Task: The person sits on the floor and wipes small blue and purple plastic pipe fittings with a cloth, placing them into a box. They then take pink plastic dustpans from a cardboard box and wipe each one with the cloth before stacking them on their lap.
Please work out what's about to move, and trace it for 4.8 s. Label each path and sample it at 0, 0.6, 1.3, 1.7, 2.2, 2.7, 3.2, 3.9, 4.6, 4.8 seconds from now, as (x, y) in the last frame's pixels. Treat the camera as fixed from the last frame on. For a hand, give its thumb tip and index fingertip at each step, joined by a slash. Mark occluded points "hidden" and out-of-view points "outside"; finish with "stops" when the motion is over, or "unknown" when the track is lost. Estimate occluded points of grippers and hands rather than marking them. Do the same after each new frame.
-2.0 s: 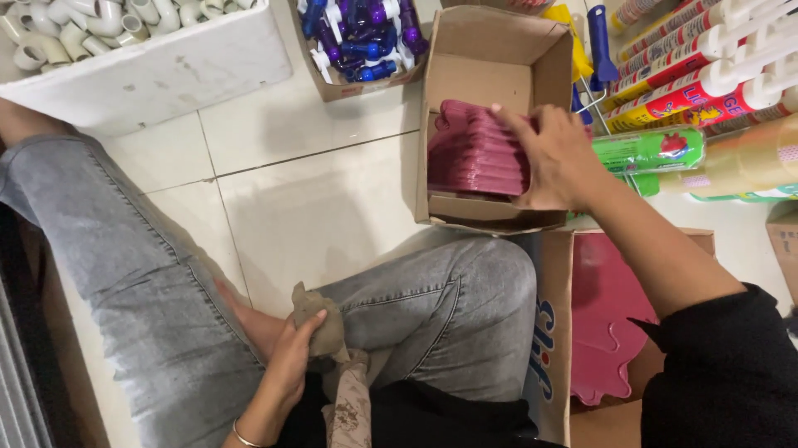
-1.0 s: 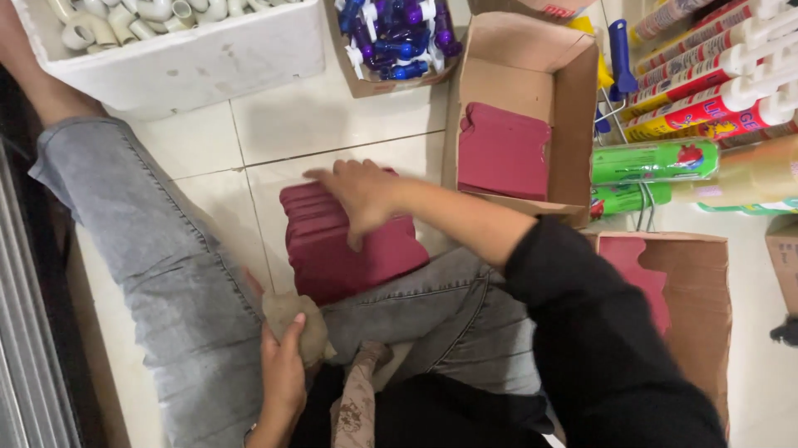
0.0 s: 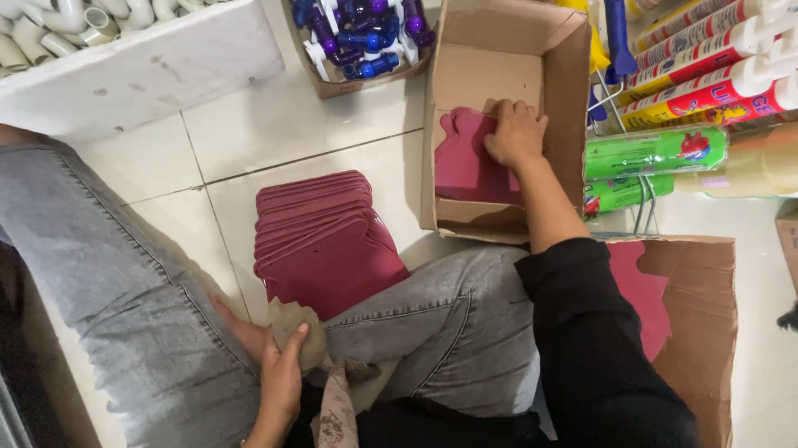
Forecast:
beige cloth: (297, 330) (296, 331) (299, 326) (297, 329) (273, 345) (291, 334) (291, 332) (390, 216) (395, 224) (397, 228)
thin stack of pink plastic sheets: (474, 157) (480, 165) (493, 187) (516, 229) (367, 244) (331, 277) (331, 277) hidden hidden hidden
left hand: (301, 326)/(295, 312) (299, 326)/(288, 311) (302, 325)/(293, 306) (297, 330)/(292, 308) (274, 328)/(243, 318) (298, 321)/(266, 313) (296, 325)/(278, 315) (316, 295)/(283, 269) (293, 287)/(269, 287) (254, 271)/(257, 272)
right hand: (492, 135)/(501, 111) (475, 139)/(505, 115) (513, 195)/(527, 178) (563, 238)/(562, 220) (430, 248)/(415, 221) (417, 224)/(417, 205) (457, 202)/(461, 159) (408, 219)/(395, 203) (405, 215)/(414, 203) (408, 229)/(414, 200)

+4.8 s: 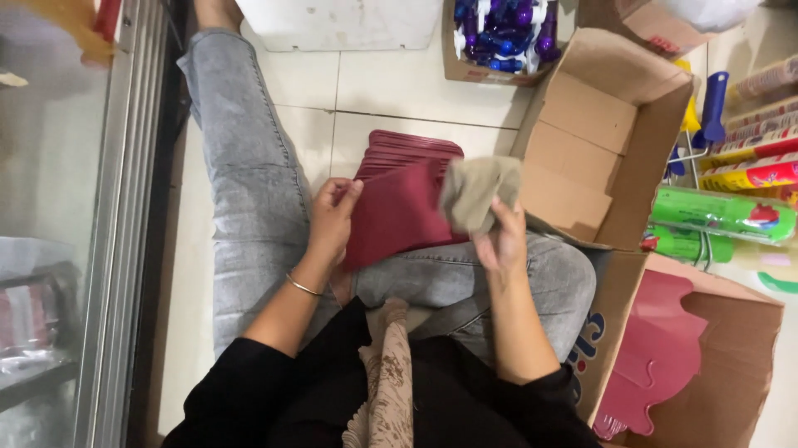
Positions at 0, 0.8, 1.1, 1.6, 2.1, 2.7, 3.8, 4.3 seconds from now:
beige cloth: (479, 192) (430, 187) (423, 181) (434, 174) (402, 194) (433, 171) (545, 209) (478, 252)
pink plastic sheet: (399, 214) (406, 236) (412, 234) (419, 237) (423, 216) (430, 163) (440, 165) (429, 170)
left hand: (358, 180)/(357, 184) (385, 182)/(427, 182) (366, 191)/(384, 197) (365, 185)/(440, 191) (343, 167)/(426, 173) (343, 136)/(406, 136) (319, 158)/(385, 154) (336, 121)/(394, 175)
right hand: (490, 193)/(501, 174) (423, 197)/(444, 155) (405, 206)/(418, 175) (428, 186)/(437, 143) (394, 216)/(400, 166) (407, 189)/(439, 134) (581, 148)/(567, 135) (448, 235)/(444, 229)

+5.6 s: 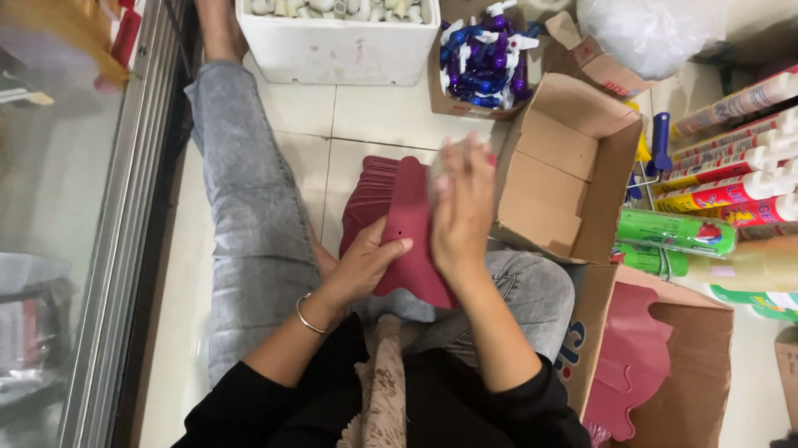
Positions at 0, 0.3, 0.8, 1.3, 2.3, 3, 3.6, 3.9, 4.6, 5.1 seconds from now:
beige cloth: (441, 178) (394, 208) (480, 204) (555, 215) hidden (503, 200) (479, 179) (417, 201) (425, 214) (435, 215)
pink plastic sheet: (426, 227) (408, 174) (375, 156) (513, 166) (521, 214) (542, 212) stops
pink plastic sheet: hidden hidden hidden (403, 234) (403, 234) (424, 219) (434, 239) (445, 220) (412, 183) (408, 183)
left hand: (412, 243)/(422, 223) (375, 195)/(398, 187) (337, 184)/(337, 174) (450, 249)/(439, 192) (367, 234)/(350, 219) (382, 179)/(392, 182) (410, 187)/(434, 188) (389, 184)/(416, 182) (350, 166)/(389, 166) (334, 162)/(384, 163)
right hand: (443, 181)/(444, 143) (376, 232)/(375, 203) (488, 201)/(485, 185) (536, 192)/(552, 194) (531, 206)/(526, 185) (514, 183)/(510, 177) (465, 189)/(486, 161) (407, 216)/(416, 181) (420, 228)/(419, 200) (434, 225)/(432, 208)

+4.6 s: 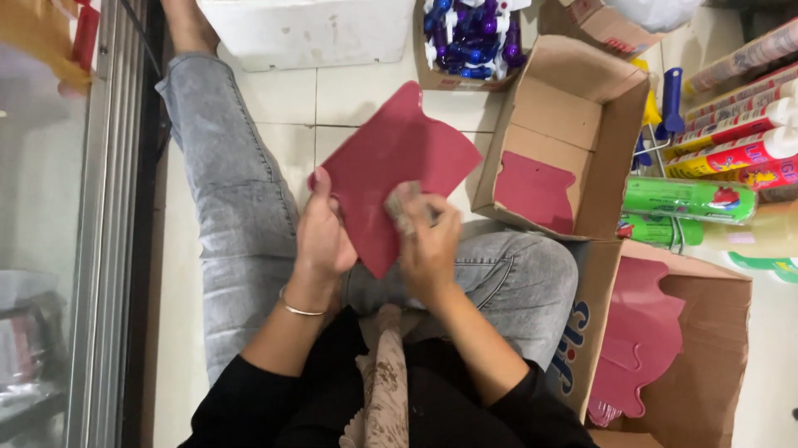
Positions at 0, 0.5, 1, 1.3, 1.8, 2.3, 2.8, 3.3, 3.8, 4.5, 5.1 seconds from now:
beige cloth: (407, 205) (419, 204) (390, 198) (452, 146) (378, 259) (493, 238) (410, 290) (400, 193) (401, 169) (371, 221) (393, 224)
pink plastic sheet: (393, 172) (386, 173) (439, 207) (403, 218) (398, 165) (416, 194) (393, 219) (427, 194) (427, 201) (397, 171) (367, 154)
left hand: (321, 160)/(366, 155) (300, 159)/(357, 154) (364, 185)/(395, 180) (357, 187)/(306, 199) (289, 179)/(346, 185) (314, 171)/(371, 171) (358, 207)/(371, 200) (366, 197)/(393, 184) (373, 212)/(401, 198) (349, 189)/(373, 189) (310, 174)/(345, 159)
right hand: (402, 220)/(399, 191) (419, 215)/(415, 196) (372, 217)/(377, 178) (445, 161)/(457, 124) (375, 278)/(370, 244) (515, 172)/(492, 159) (403, 307)/(390, 282) (383, 214)/(384, 171) (390, 189)/(404, 136) (370, 240)/(352, 208) (405, 245)/(387, 228)

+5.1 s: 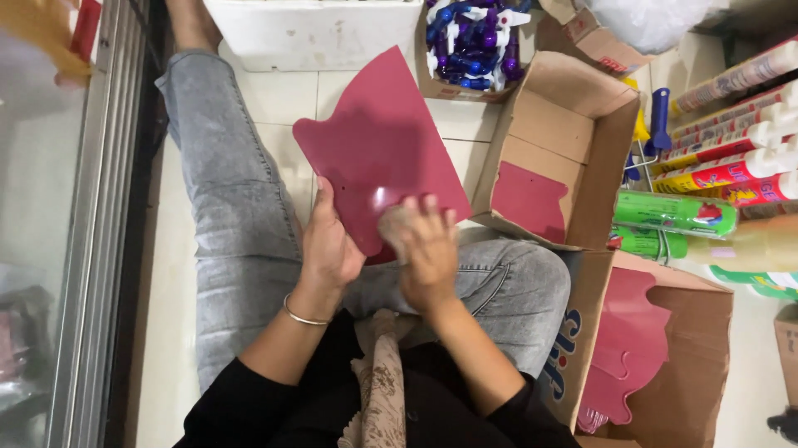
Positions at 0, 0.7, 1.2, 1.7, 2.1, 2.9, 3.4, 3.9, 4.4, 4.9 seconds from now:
beige cloth: (398, 224) (505, 241) (597, 224) hidden hidden hidden (526, 198) (477, 228) (390, 224) (392, 198)
pink plastic sheet: (380, 152) (489, 166) (517, 152) (551, 170) (535, 195) (524, 197) stops
pink plastic sheet: hidden (394, 216) (394, 216) (394, 216) (394, 216) (394, 216) (394, 216) (378, 199) (413, 222) (427, 208)
left hand: (318, 170)/(352, 157) (478, 234)/(488, 191) (484, 261)/(478, 202) (347, 210)/(339, 197) (348, 209)/(341, 196) (347, 210)/(342, 199) (353, 215)/(341, 205) (351, 196)/(342, 196) (358, 191)/(392, 191) (363, 182)/(410, 181)
right hand: (408, 245)/(391, 227) (483, 222)/(514, 220) (580, 198)/(595, 200) (592, 156)/(587, 152) (537, 173)/(532, 167) (522, 196)/(522, 175) (566, 156)/(523, 166) (491, 219)/(483, 201) (376, 238)/(374, 206) (371, 221)/(378, 176)

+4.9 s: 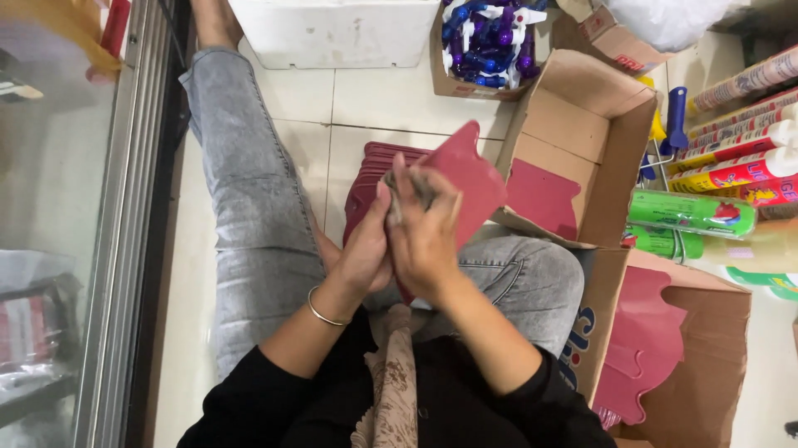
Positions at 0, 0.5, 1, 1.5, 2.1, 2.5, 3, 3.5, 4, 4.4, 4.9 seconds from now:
beige cloth: (409, 189) (393, 193) (380, 213) (398, 249) (520, 216) (443, 242) (404, 189) (428, 161) (434, 164) (381, 228) (490, 237)
pink plastic sheet: (446, 197) (440, 162) (418, 136) (415, 130) (450, 169) (420, 207) (448, 187) (467, 181) (442, 141) (383, 138) (445, 165)
left hand: (382, 172)/(427, 173) (346, 170)/(407, 169) (316, 157)/(384, 146) (299, 141)/(370, 120) (345, 152)/(392, 143) (351, 151)/(405, 169) (378, 164)/(427, 160) (383, 155)/(448, 153) (364, 158)/(435, 146) (284, 143)/(350, 132) (461, 221)/(483, 199)
right hand: (388, 213)/(396, 167) (377, 216)/(388, 178) (378, 242)/(369, 203) (394, 264)/(382, 248) (576, 168)/(525, 158) (430, 237)/(424, 228) (388, 224)/(389, 170) (400, 196)/(426, 134) (417, 198)/(435, 156) (384, 252)/(370, 234) (499, 201)/(499, 191)

